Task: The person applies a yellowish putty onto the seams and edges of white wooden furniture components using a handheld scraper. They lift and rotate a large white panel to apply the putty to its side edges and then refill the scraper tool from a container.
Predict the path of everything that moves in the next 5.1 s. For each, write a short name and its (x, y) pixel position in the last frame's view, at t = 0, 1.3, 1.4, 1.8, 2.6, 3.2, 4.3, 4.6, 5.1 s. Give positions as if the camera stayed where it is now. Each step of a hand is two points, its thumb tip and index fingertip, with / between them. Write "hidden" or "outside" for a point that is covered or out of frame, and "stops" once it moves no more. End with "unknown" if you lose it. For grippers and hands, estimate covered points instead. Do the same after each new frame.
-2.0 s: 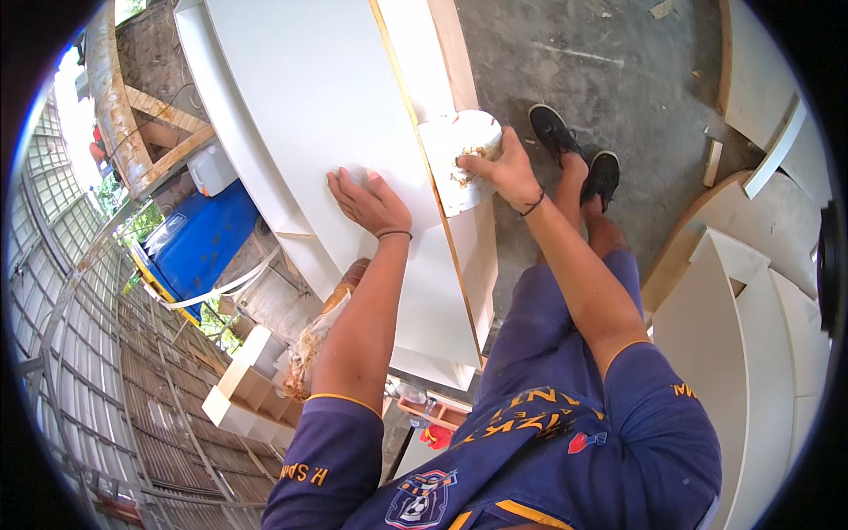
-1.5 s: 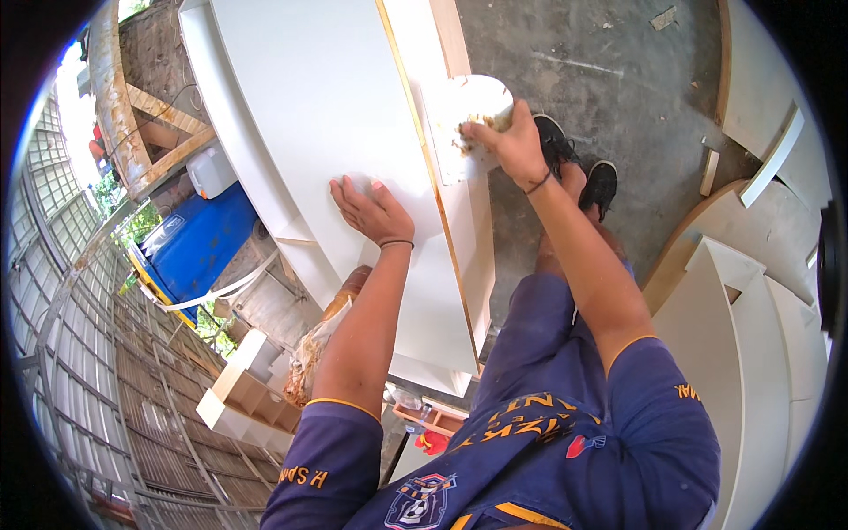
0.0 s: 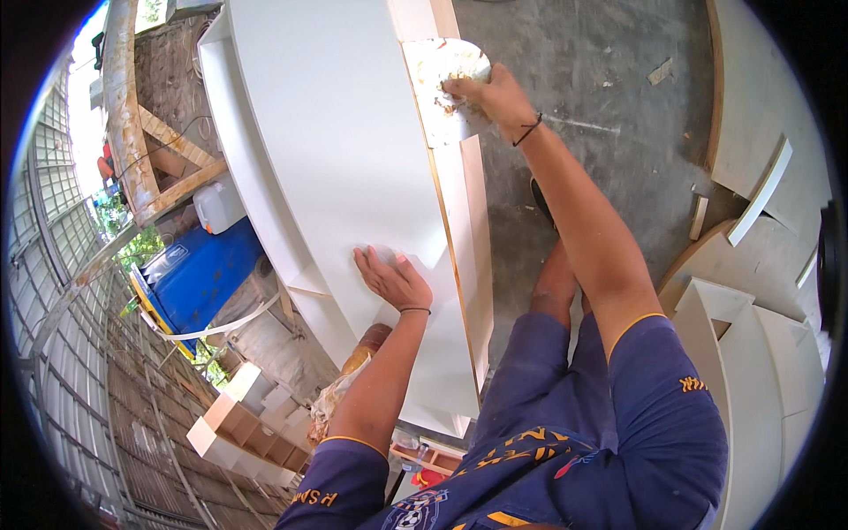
white glue-stained scraper: (445, 87) (523, 63) (528, 55) (525, 17) (435, 50) (407, 27) (441, 40) outside outside
left hand: (400, 254)/(367, 246) (325, 70)/(303, 84) (327, 72)/(304, 85) (333, 70)/(309, 81) (339, 65)/(312, 78) (341, 70)/(314, 78) (325, 66)/(301, 82) (325, 68)/(302, 82) (331, 74)/(305, 85)
right hand: (447, 87)/(474, 80) (564, 86)/(548, 65) (575, 81)/(551, 46) (560, 28)/(549, 14) (428, 48)/(434, 20) (404, 46)/(413, 8) (443, 35)/(449, 25) outside outside

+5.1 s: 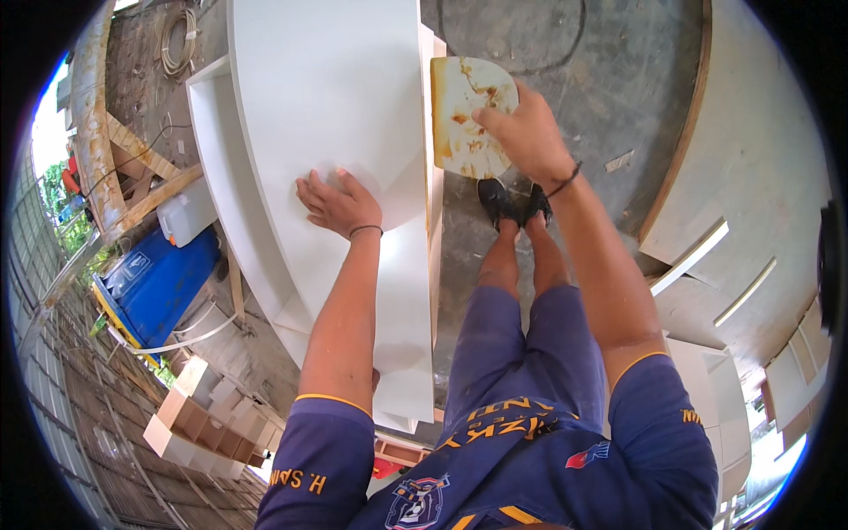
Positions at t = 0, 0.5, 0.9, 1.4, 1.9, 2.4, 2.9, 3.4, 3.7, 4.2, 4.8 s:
white glue-stained scraper: (472, 117) (461, 80) (462, 38) (466, 0) outside outside (560, 12) (574, 147) (555, 178) (494, 214) (456, 198)
left hand: (339, 173)/(312, 174) (342, 173)/(315, 174) (348, 173)/(319, 173) (348, 173)/(320, 174) (348, 173)/(318, 174) (350, 173)/(322, 175) (342, 174)/(315, 176) (333, 169)/(306, 171) (335, 148)/(311, 140) (333, 92)/(301, 97) (332, 95)/(301, 98)
right hand: (480, 116)/(477, 96) (471, 75)/(470, 56) (463, 29)/(460, 15) outside outside outside (579, 8)/outside (600, 176)/(603, 139) (564, 207)/(561, 190) (509, 224)/(506, 200) (451, 205)/(471, 187)

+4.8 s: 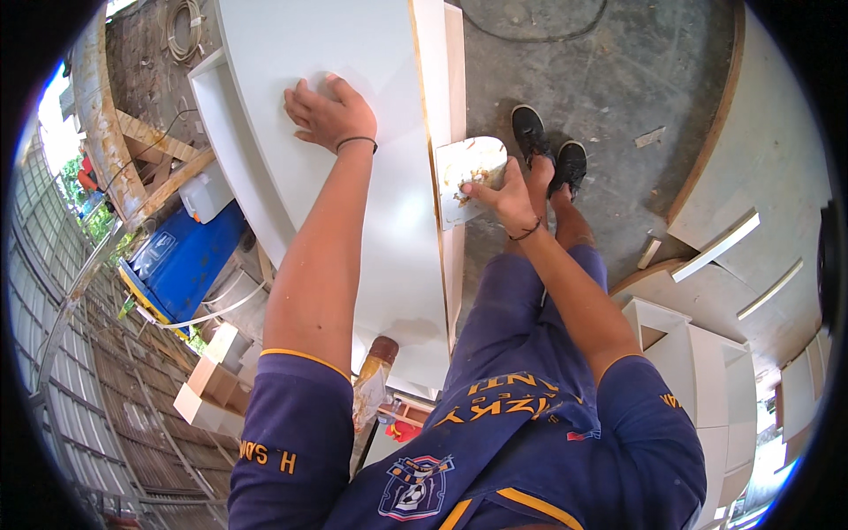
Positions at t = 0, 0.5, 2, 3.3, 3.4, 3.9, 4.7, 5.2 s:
white glue-stained scraper: (469, 176) (466, 174) (456, 52) (466, 38) (459, 16) outside outside outside
left hand: (332, 77)/(301, 83) (331, 81)/(301, 85) (341, 89)/(310, 92) outside/(264, 17) outside/(265, 18) (293, 1)/(268, 22) (297, 8)/(271, 29) (298, 12)/(272, 32)
right hand: (463, 184)/(487, 163) (460, 176)/(490, 163) (453, 53)/(474, 45) (458, 38)/(487, 36) (454, 14)/(482, 14) outside outside outside

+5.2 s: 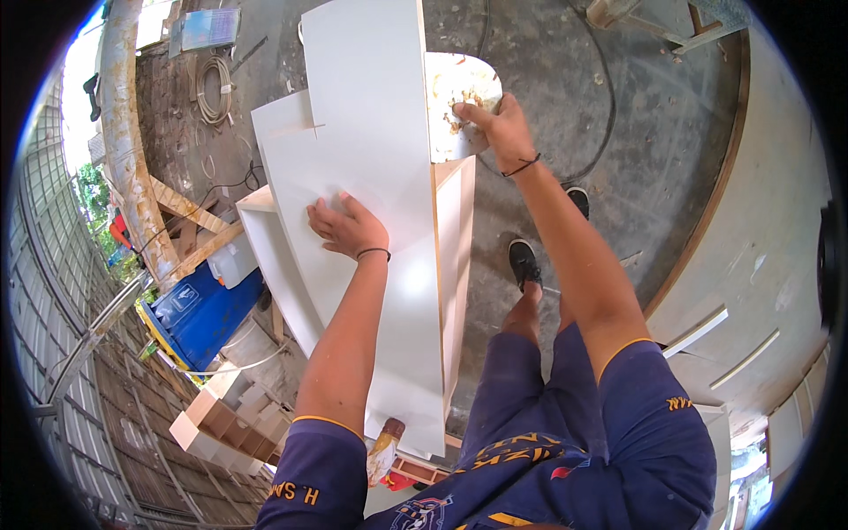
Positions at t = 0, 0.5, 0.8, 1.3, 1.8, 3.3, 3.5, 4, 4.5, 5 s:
white glue-stained scraper: (461, 105) (456, 82) (486, 80) (550, 99) (502, 165) (466, 83) (451, 59) (446, 28) (444, 13) (500, 44)
right hand: (452, 110)/(474, 101) (450, 83)/(476, 77) (501, 86)/(517, 78) (571, 118)/(553, 106) (512, 176)/(516, 149) (480, 95)/(469, 75) (468, 65)/(457, 50) (457, 30)/(448, 16) (448, 13)/(444, 2) (522, 65)/(524, 36)

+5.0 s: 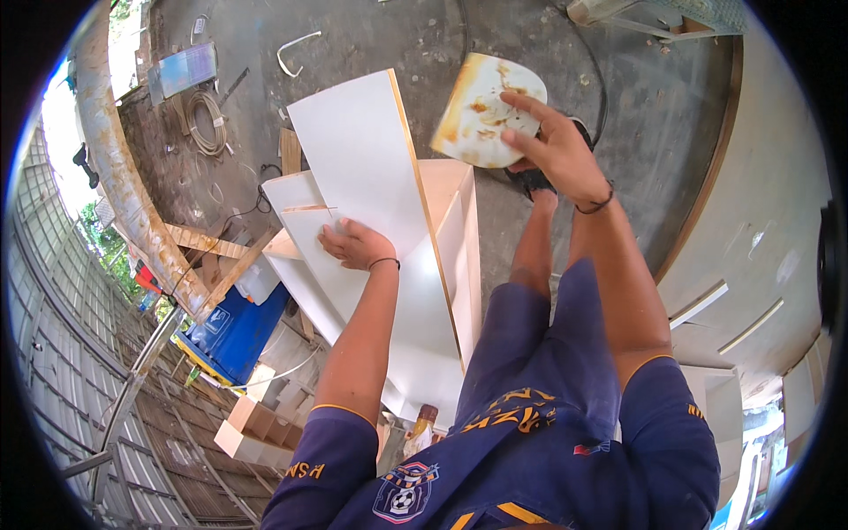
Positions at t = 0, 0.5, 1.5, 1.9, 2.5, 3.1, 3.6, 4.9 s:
white glue-stained scraper: (489, 111) (507, 164) (450, 126) (446, 155) (450, 97) (462, 133) (458, 188) (471, 102)
right hand: (509, 139)/(512, 94) (532, 175)/(525, 153) (451, 128)/(462, 111) (445, 154)/(471, 133) (445, 99)/(477, 85) (464, 135)/(490, 115) (460, 193)/(485, 169) (509, 92)/(487, 80)

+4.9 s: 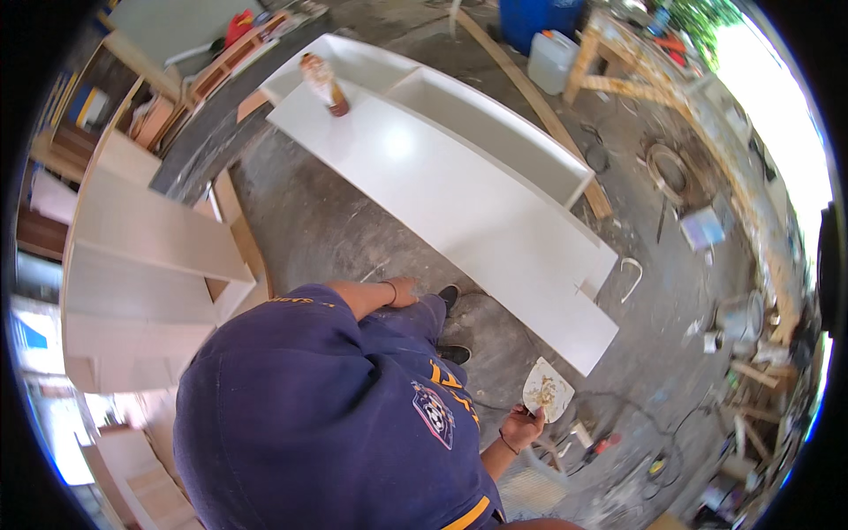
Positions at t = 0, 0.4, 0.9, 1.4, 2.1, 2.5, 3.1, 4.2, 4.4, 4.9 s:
white glue-stained scraper: (547, 391) (529, 294) (397, 185) (359, 85) (323, 65) (323, 44) (332, 74) (400, 74) (400, 71) (388, 72)
long white notched panel: (457, 201) (457, 201) (457, 201) (457, 201) (457, 201) (457, 201) (406, 196) (399, 201) (390, 203) (385, 220)
crusty bottle of amber glue: (323, 83) (323, 83) (323, 83) (323, 83) (323, 83) (323, 83) hidden (365, 87) (374, 86) (366, 88)
left hand: (418, 301)/(416, 282) (365, 284)/(355, 273) (297, 293)/(291, 290) (285, 236)/(290, 240) (301, 165)/(303, 175) (323, 164)/(323, 175) (331, 167)/(334, 174) (318, 185)/(325, 193) (313, 189)/(319, 196) (309, 198)/(315, 205)
right hand: (541, 409)/(547, 400) (538, 322)/(539, 312) (414, 195)/(415, 191) (378, 86)/(376, 85) (329, 78)/(320, 70) (332, 54)/(330, 47) (347, 67)/(345, 77) (406, 78)/(399, 71) (411, 69)/(410, 67) (394, 69)/(394, 68)

